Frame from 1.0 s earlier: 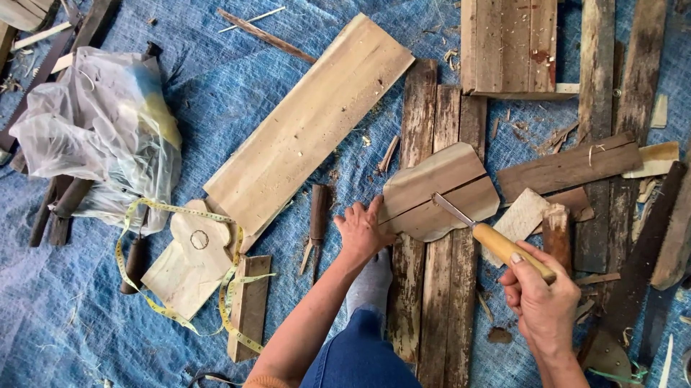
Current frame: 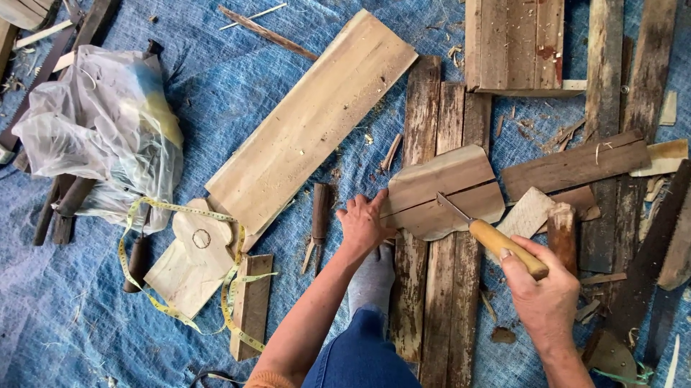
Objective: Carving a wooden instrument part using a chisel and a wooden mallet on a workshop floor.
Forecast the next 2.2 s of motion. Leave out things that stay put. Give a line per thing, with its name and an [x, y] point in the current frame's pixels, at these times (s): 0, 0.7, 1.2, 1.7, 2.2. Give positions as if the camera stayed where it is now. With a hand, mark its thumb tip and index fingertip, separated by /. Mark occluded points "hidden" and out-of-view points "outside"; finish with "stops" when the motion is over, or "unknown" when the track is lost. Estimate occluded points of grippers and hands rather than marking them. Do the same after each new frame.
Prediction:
chisel with yellow wooden handle: [491, 236] [490, 238] [472, 231] [480, 243] [480, 244]
club-shaped wooden mallet: [563, 246] [563, 246] [563, 246] [563, 246] [554, 264]
left hand: [393, 234]/[385, 189] [394, 232]/[388, 185] [430, 241]/[424, 181] [495, 267]/[498, 252] [491, 263]/[495, 253]
right hand: [509, 261]/[516, 241] [506, 259]/[513, 238] [473, 248]/[486, 234] [501, 296]/[511, 260] [525, 282]/[561, 290]

